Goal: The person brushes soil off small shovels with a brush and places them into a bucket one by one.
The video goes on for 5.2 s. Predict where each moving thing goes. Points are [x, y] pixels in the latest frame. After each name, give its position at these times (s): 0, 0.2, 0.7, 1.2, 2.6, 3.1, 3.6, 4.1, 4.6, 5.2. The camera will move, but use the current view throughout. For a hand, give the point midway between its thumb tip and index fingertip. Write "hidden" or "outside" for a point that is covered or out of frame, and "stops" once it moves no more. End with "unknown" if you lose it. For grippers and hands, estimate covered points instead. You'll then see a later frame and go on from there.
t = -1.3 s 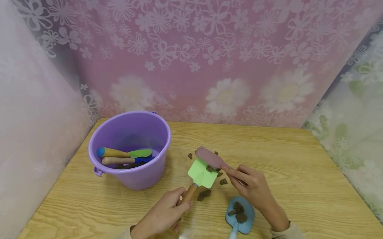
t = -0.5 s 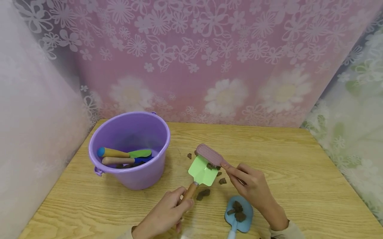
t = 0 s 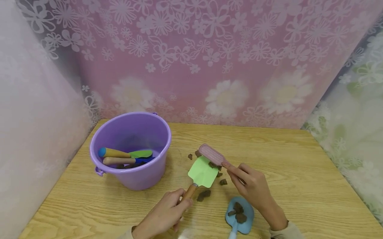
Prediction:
light green shovel with wooden handle: [198, 181] [198, 181] [197, 179] [196, 179] [132, 136] [126, 134] [129, 136] [134, 140] [135, 142] [137, 151]
pink cleaning brush: [224, 163] [224, 163] [228, 161] [227, 161] [247, 182] [247, 184] [246, 185] stops
left hand: [195, 203] [194, 203] [195, 201] [194, 201] [129, 157] [123, 152] [126, 153] [130, 153] [130, 157] [129, 159]
right hand: [231, 170] [231, 169] [233, 166] [232, 167] [255, 185] [255, 186] [254, 187] stops

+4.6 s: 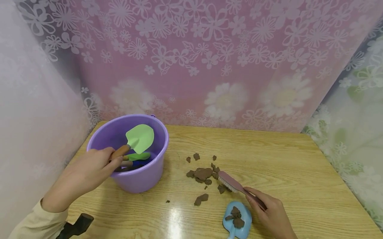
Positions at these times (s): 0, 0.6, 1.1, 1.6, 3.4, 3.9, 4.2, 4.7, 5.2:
light green shovel with wooden handle: [133, 144] [134, 153] [136, 158] [143, 162] [146, 161] stops
light blue plastic shovel: [233, 229] [233, 229] [233, 229] [233, 229] [233, 229] [221, 214] [214, 206] [203, 194] [194, 177]
pink cleaning brush: [242, 190] [242, 190] [241, 192] [242, 192] [243, 189] [242, 189] [242, 189] [246, 186] [219, 154]
left hand: [126, 160] [126, 162] [128, 164] [139, 170] unknown
right hand: [250, 192] [250, 192] [249, 193] [249, 193] [252, 192] [251, 192] [251, 192] [252, 190] [226, 162]

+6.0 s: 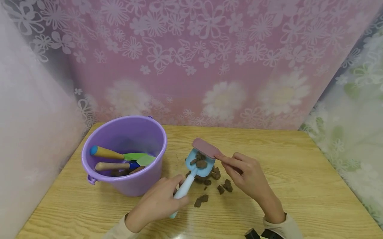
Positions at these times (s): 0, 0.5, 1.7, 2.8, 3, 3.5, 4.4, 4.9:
light blue plastic shovel: [195, 171] [194, 172] [193, 173] [194, 175] [193, 176] [191, 172] [186, 174] [187, 174]
pink cleaning brush: [219, 155] [220, 154] [219, 158] [225, 155] [224, 156] [221, 155] [222, 160] [212, 164]
left hand: [192, 194] [190, 194] [190, 195] [189, 199] [188, 198] [188, 193] [183, 195] [185, 196]
right hand: [225, 162] [225, 162] [226, 165] [230, 161] [229, 161] [226, 162] [226, 165] [219, 169]

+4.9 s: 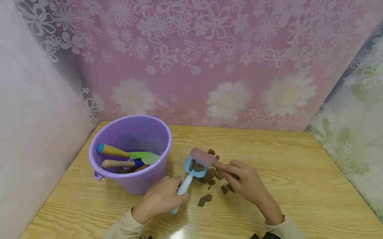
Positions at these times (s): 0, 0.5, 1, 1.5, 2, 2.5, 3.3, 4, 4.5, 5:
pink cleaning brush: [216, 164] [219, 166] [226, 159] [224, 160] [228, 158] [229, 159] [233, 158] [221, 163] [223, 162] [225, 160]
right hand: [223, 169] [225, 171] [232, 165] [230, 166] [234, 165] [235, 164] [238, 163] [228, 170] [228, 171] [230, 168]

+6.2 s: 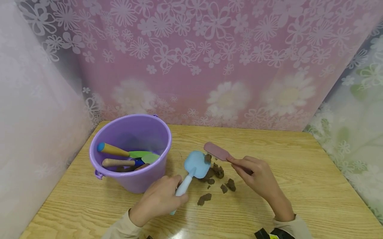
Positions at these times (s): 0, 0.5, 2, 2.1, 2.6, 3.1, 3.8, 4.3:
light blue plastic shovel: [192, 173] [191, 174] [191, 172] [192, 172] [192, 173] [175, 173] [112, 138] [127, 148]
pink cleaning brush: [229, 158] [224, 158] [223, 160] [224, 160] [225, 158] [227, 167] [236, 188] [238, 203]
left hand: [188, 194] [187, 194] [187, 193] [187, 193] [186, 194] [166, 197] [105, 151] [121, 152]
right hand: [235, 164] [230, 165] [230, 165] [231, 164] [232, 164] [233, 171] [242, 191] [245, 206]

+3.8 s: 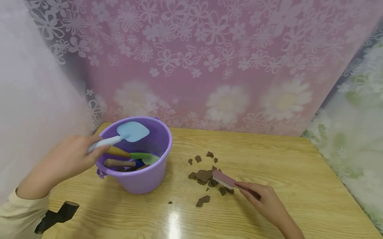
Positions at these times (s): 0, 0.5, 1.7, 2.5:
light blue plastic shovel: [120, 137] [133, 146] [144, 160] hidden
pink cleaning brush: [236, 184] [238, 198] [239, 200] hidden
left hand: [113, 149] [127, 151] [143, 164] unknown
right hand: [242, 186] [244, 201] [246, 201] unknown

